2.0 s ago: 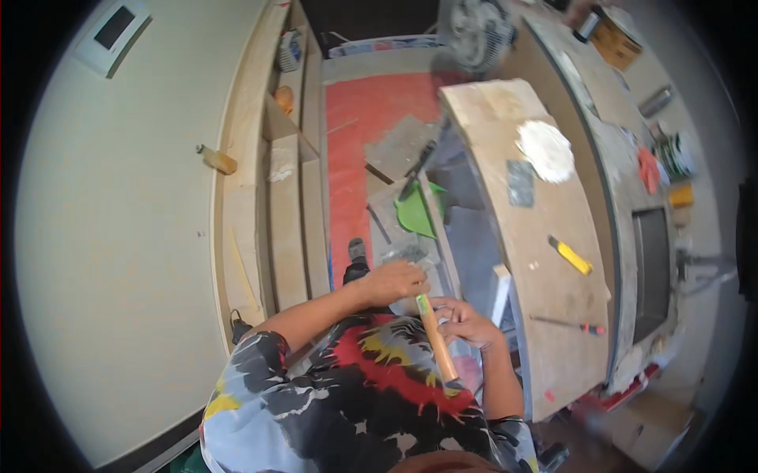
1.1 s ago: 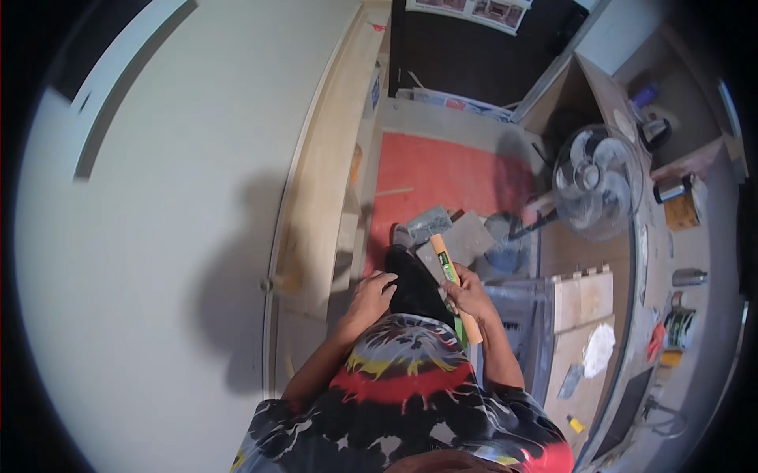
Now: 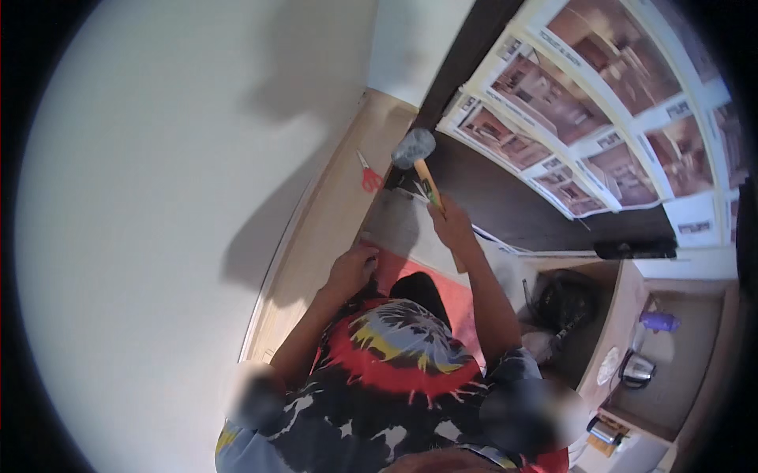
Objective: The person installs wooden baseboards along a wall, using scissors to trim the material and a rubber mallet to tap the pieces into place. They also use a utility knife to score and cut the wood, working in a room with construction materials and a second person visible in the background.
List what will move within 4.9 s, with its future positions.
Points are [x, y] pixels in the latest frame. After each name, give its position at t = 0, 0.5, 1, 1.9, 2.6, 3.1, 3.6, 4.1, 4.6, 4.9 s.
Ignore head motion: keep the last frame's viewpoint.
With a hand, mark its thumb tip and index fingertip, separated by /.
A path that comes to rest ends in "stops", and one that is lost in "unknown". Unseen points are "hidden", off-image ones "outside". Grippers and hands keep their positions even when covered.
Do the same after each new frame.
rubber mallet with wooden handle: [424, 175] [390, 97] [394, 103] [317, 341] [319, 466] outside outside outside outside outside
left hand: [374, 265]/[375, 255] [364, 230]/[360, 225] [381, 247]/[377, 245] [400, 360]/[402, 358] outside outside outside outside outside outside
right hand: [431, 206]/[436, 206] [407, 121]/[410, 115] [410, 125]/[407, 114] [339, 329]/[326, 330] [323, 461]/[317, 457] outside outside outside outside outside

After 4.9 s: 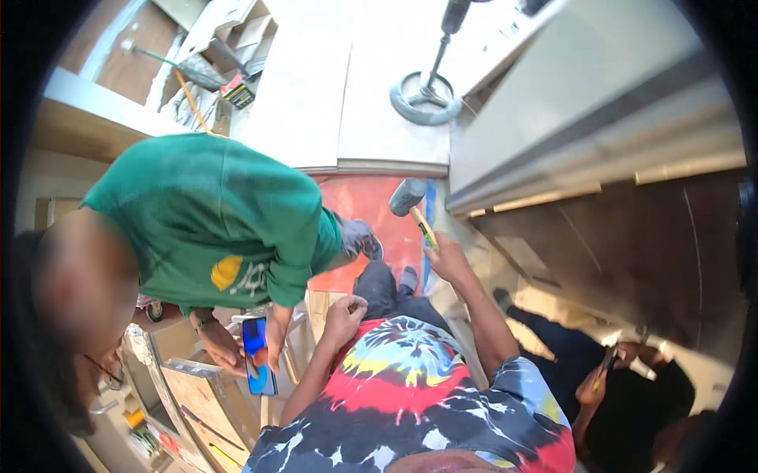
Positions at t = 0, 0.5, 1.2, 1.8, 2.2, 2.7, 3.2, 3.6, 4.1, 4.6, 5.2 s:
rubber mallet with wooden handle: [419, 220] [459, 175] [438, 107] [373, 56] [403, 24] outside outside outside outside outside outside
left hand: [362, 308]/[362, 304] [344, 210]/[340, 207] [264, 114]/[265, 115] [258, 34]/[259, 36] outside outside outside outside outside outside [533, 2]/[535, 5]
right hand: [426, 249]/[432, 240] [468, 188]/[472, 189] [442, 117]/[445, 123] [361, 64]/[361, 69] [365, 26]/[363, 28] outside outside outside outside outside outside

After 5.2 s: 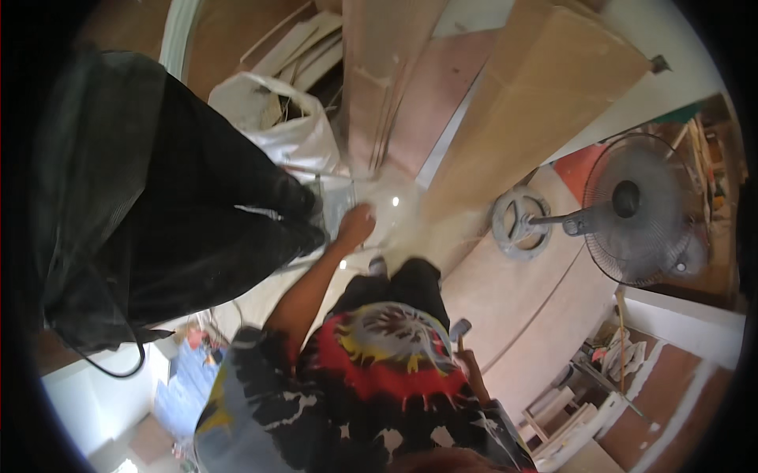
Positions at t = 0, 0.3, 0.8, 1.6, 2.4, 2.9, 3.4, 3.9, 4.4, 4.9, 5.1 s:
rubber mallet with wooden handle: [459, 339] [445, 309] [474, 281] [459, 271] [442, 356] [431, 394] [552, 402] [661, 324] [667, 293] [682, 237] [685, 194]
narrow plywood plank: hidden [285, 68] [293, 67] [302, 57] [360, 14] [514, 4] [691, 325] [673, 314] [664, 235] [671, 191] [665, 149]
left hand: [368, 220]/[367, 213] [358, 117]/[355, 113] [298, 77]/[289, 77] [302, 81]/[302, 85] [354, 119]/[357, 108] [481, 163]/[470, 148] [644, 346]/[641, 337] [643, 322]/[639, 319] [647, 253]/[643, 251] [658, 205]/[654, 204] [651, 161]/[648, 159]
right hand: [452, 355]/[452, 360] [445, 325]/[446, 331] [450, 258]/[453, 265] [440, 256]/[442, 263] [412, 387]/[410, 392] [419, 401]/[413, 406] [543, 407]/[534, 411] [654, 337]/[650, 341] [664, 304]/[661, 309] [681, 246]/[679, 247] [684, 200]/[682, 202]

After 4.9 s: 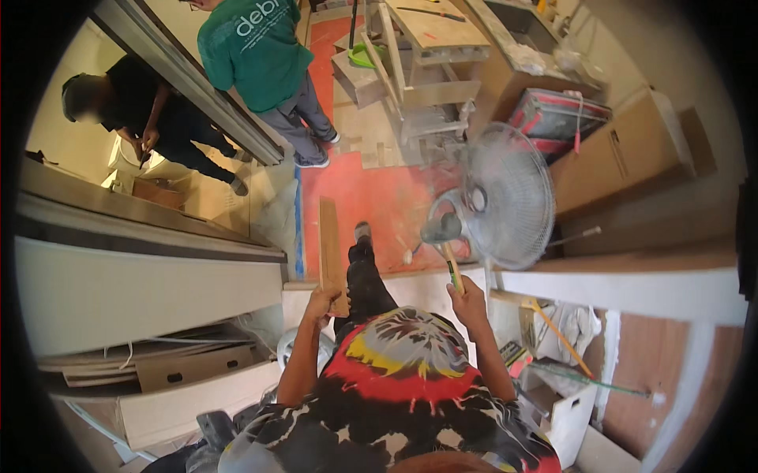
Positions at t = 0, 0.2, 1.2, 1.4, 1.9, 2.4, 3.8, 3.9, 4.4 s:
rubber mallet with wooden handle: [450, 255] [417, 149] [388, 16] [382, 15] [361, 4] outside outside outside outside
narrow plywood plank: [330, 252] [314, 163] outside outside [311, 0] outside outside stops
left hand: [338, 290]/[341, 283] [320, 197]/[321, 192] [341, 17]/[337, 19] [330, 13]/[325, 13] [312, 14]/[308, 16] outside outside stops
right hand: [450, 285]/[454, 281] [413, 174]/[418, 175] [382, 19]/[386, 22] [378, 16]/[381, 19] [357, 4]/[360, 9] outside outside outside outside

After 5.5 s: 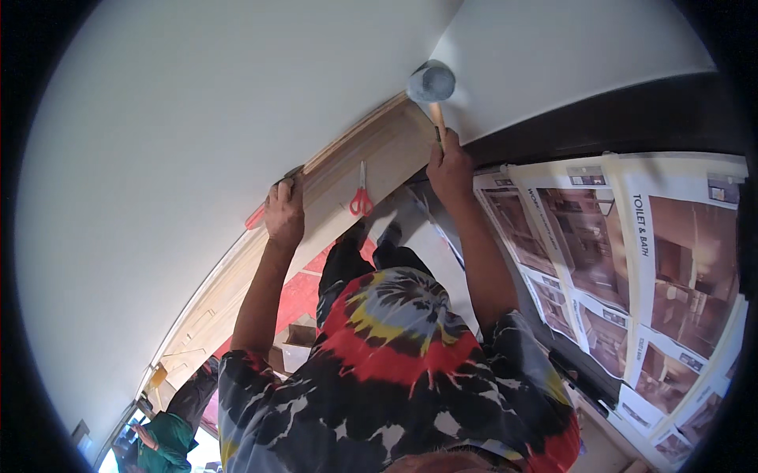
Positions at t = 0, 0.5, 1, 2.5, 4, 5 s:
rubber mallet with wooden handle: [437, 115] [426, 118] [438, 128] [423, 124] [430, 136] [468, 148]
narrow plywood plank: [348, 135] [343, 139] [349, 141] [357, 161] [364, 166] [390, 184]
left hand: [295, 197]/[299, 174] [295, 199]/[299, 176] [297, 200]/[301, 180] [321, 214]/[311, 179] [329, 216]/[322, 178] [351, 239]/[338, 206]
right hand: [436, 144]/[443, 132] [426, 149]/[435, 141] [435, 155]/[443, 150] [422, 158]/[430, 145] [426, 167]/[437, 164] [456, 177]/[468, 175]

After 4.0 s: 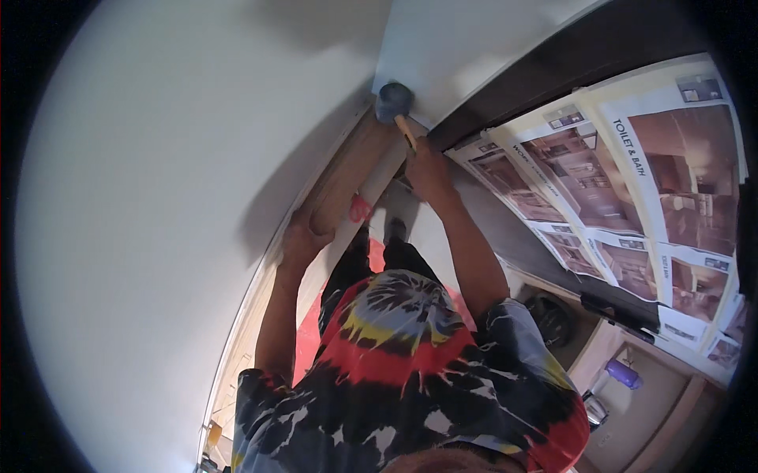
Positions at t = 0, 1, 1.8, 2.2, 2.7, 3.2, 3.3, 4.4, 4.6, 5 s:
rubber mallet with wooden handle: [403, 125] [443, 125] [424, 141] [425, 145] [471, 125] [431, 147] [426, 141] [429, 146] [437, 139] [434, 128]
narrow plywood plank: [349, 173] [379, 182] [374, 185] [372, 186] [371, 177] [376, 185] [374, 184] [380, 186] [382, 183] [353, 168]
left hand: [331, 230]/[313, 197] [358, 246]/[337, 218] [356, 244]/[336, 215] [352, 244]/[330, 214] [350, 243]/[330, 213] [354, 246]/[336, 216] [355, 245]/[337, 214] [359, 250]/[342, 218] [358, 249]/[340, 218] [341, 238]/[321, 210]
right hand: [408, 155]/[418, 149] [440, 156]/[450, 152] [426, 168]/[436, 166] [429, 170]/[438, 171] [460, 155]/[467, 160] [430, 168]/[439, 168] [427, 167]/[437, 167] [431, 171]/[439, 168] [428, 170]/[436, 170] [432, 156]/[441, 155]

